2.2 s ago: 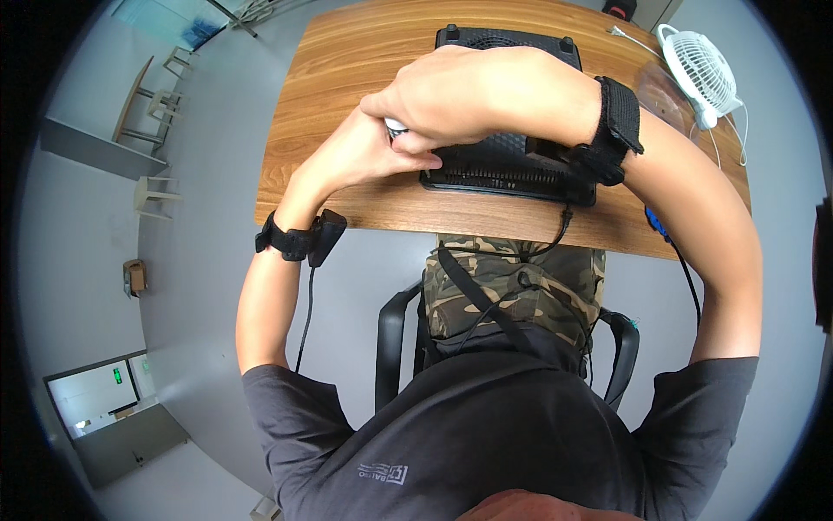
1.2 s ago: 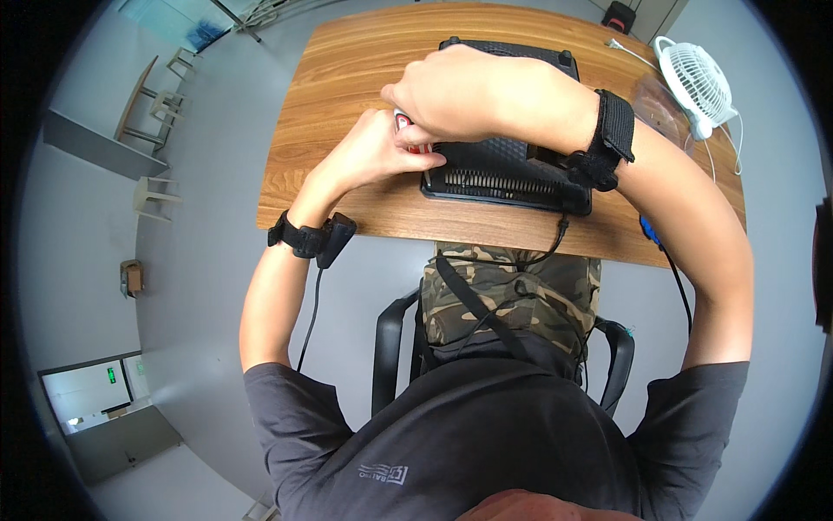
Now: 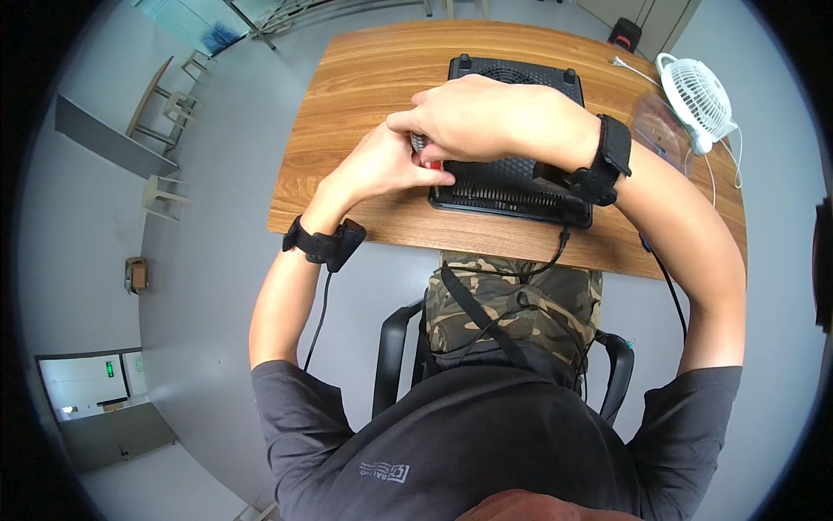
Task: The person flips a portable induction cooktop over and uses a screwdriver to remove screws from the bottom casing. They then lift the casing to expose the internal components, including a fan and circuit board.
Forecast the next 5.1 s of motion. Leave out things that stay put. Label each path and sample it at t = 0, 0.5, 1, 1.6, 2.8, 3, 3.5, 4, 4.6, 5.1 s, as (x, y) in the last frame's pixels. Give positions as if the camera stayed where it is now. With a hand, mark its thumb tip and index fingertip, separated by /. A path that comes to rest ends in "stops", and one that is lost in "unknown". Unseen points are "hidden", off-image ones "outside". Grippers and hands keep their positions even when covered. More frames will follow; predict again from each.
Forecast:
left hand: (445, 182)/(432, 157) (447, 182)/(436, 157) (453, 184)/(433, 159) (446, 186)/(431, 159) (447, 182)/(426, 167) (438, 185)/(423, 169) (418, 191)/(419, 178) (428, 182)/(427, 165) (433, 176)/(419, 158) (426, 172)/(418, 152)
right hand: (435, 158)/(414, 135) (430, 153)/(417, 134) (422, 153)/(427, 125) (421, 155)/(430, 127) (418, 154)/(432, 124) (422, 158)/(428, 126) (417, 156)/(425, 123) (414, 156)/(432, 131) (404, 148)/(422, 125) (409, 148)/(417, 122)

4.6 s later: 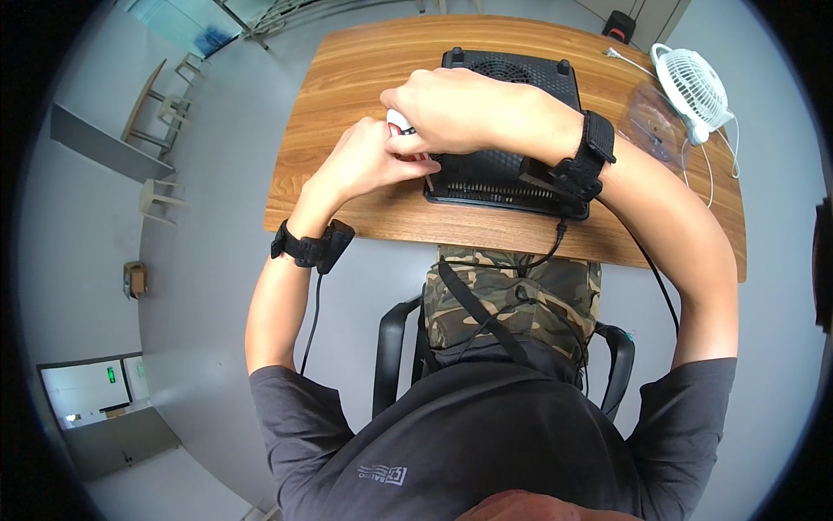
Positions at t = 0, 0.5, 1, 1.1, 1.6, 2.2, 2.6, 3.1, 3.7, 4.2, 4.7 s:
red, white and black screwdriver: (407, 137) (404, 136) (410, 141) (408, 142) (411, 143) (415, 138) (405, 140) (410, 140) (409, 133) (453, 92) (653, 98)
small metal screw: hidden hidden hidden hidden hidden hidden hidden hidden hidden (451, 164) (520, 174)
left hand: (427, 170)/(412, 153) (419, 166)/(411, 147) (433, 169)/(414, 149) (430, 170)/(412, 152) (430, 175)/(415, 154) (430, 172)/(413, 153) (433, 175)/(421, 149) (423, 172)/(411, 154) (424, 166)/(411, 144) (447, 168)/(447, 150) (564, 168)/(563, 164)
right hand: (396, 143)/(414, 120) (401, 142)/(409, 117) (408, 150)/(414, 120) (406, 150)/(404, 120) (409, 149)/(402, 122) (412, 142)/(416, 118) (404, 142)/(415, 118) (404, 143)/(407, 117) (410, 140)/(406, 110) (458, 87)/(462, 56) (662, 96)/(665, 85)

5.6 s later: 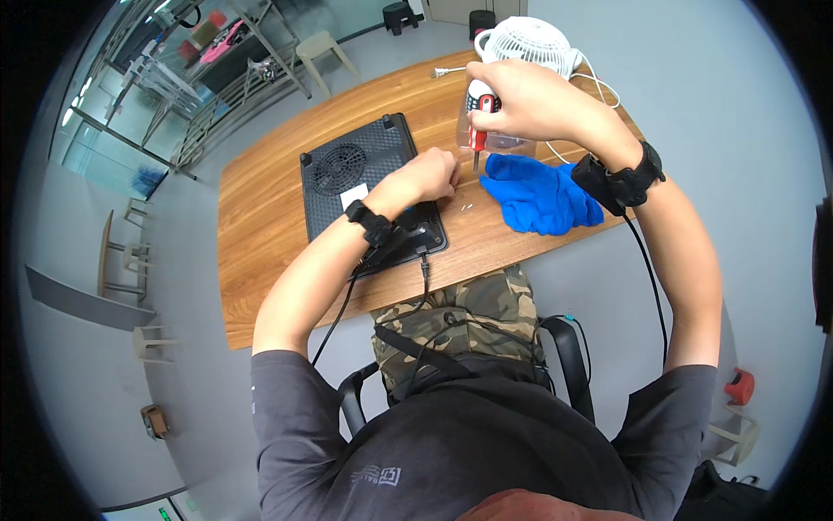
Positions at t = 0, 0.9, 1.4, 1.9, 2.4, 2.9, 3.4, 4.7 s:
red, white and black screwdriver: (480, 121) (380, 68) (384, 77) (382, 80) stops
left hand: (449, 190)/(449, 184) (389, 80)/(379, 75) (393, 87)/(378, 84) (392, 94)/(377, 89) (393, 97)/(384, 91) (393, 92)/(383, 92) (397, 91)/(385, 91) (398, 90)/(391, 95)
right hand: (474, 113)/(480, 84) (372, 67)/(382, 53) (378, 75)/(385, 65) (378, 79)/(383, 69) (376, 85)/(389, 73) (360, 76)/(387, 74) (363, 77)/(387, 72) (366, 79)/(378, 73)

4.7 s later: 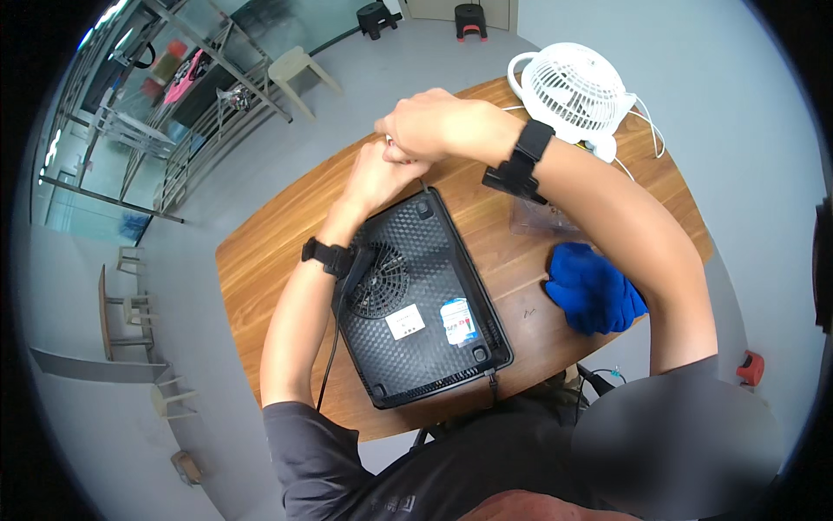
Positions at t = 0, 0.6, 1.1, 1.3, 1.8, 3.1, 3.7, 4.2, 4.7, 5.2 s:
left hand: (427, 161)/(415, 163) (433, 169)/(417, 158) (432, 166)/(420, 144) (429, 166)/(420, 158) (436, 172)/(422, 166) (432, 165)/(423, 163) (432, 159)/(424, 148) (431, 171)/(422, 148) (430, 171)/(426, 159) (432, 168)/(422, 158)
right hand: (385, 155)/(396, 138) (402, 154)/(408, 151) (419, 157)/(384, 150) (392, 155)/(398, 130) (415, 152)/(426, 142) (378, 148)/(425, 132) (398, 152)/(391, 129) (409, 160)/(376, 143) (406, 158)/(394, 139) (400, 152)/(405, 129)

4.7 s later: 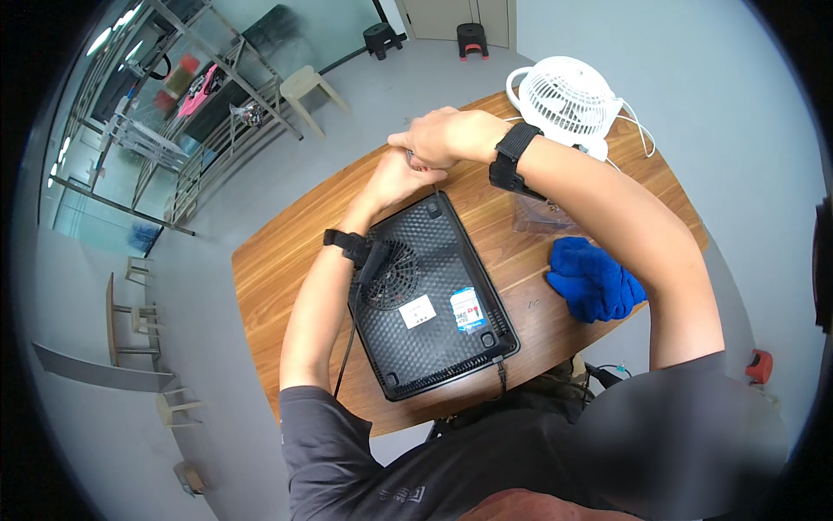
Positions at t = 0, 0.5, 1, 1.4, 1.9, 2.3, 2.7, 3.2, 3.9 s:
left hand: (437, 176)/(433, 165) (439, 173)/(430, 165) (445, 173)/(436, 165) (445, 174)/(437, 151) (441, 174)/(432, 159) (439, 166)/(426, 161) (438, 179)/(431, 165) (448, 171)/(432, 167) (434, 180)/(420, 177)
right hand: (416, 163)/(404, 147) (411, 158)/(415, 138) (405, 151)/(416, 124) (426, 160)/(403, 144) (407, 164)/(409, 146) (405, 156)/(419, 142) (418, 162)/(398, 148) (412, 158)/(410, 145) (404, 159)/(424, 151)

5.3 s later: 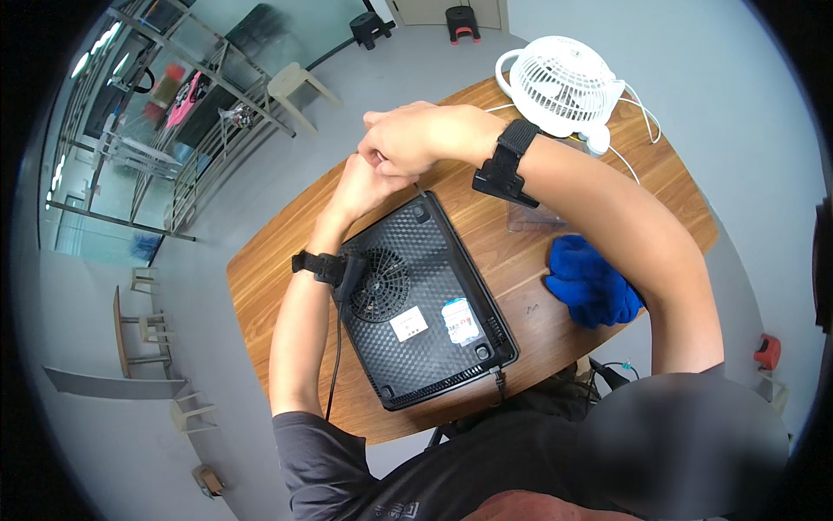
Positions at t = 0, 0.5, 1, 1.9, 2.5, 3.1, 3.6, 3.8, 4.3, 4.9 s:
red, white and black screwdriver: (385, 159) (399, 166) (388, 157) (407, 158) (479, 183) (512, 206) (389, 200) (313, 204) (290, 228) (293, 236)
small metal screw: hidden hidden hidden hidden (493, 254) (526, 288) (520, 303) (520, 303) (520, 303) hidden
left hand: (413, 180)/(403, 161) (422, 188)/(409, 178) (424, 180)/(405, 168) (427, 209)/(426, 187) (483, 249)/(481, 246) (517, 284)/(511, 279) (408, 240)/(395, 228) (342, 225)/(326, 223) (312, 239)/(305, 234) (316, 248)/(306, 247)
right hand: (381, 172)/(382, 161) (386, 164)/(400, 144) (382, 168)/(391, 142) (388, 158)/(409, 131) (459, 177)/(480, 156) (491, 197)/(516, 171) (359, 202)/(388, 163) (283, 218)/(306, 179) (269, 243)/(284, 212) (272, 252)/(286, 221)

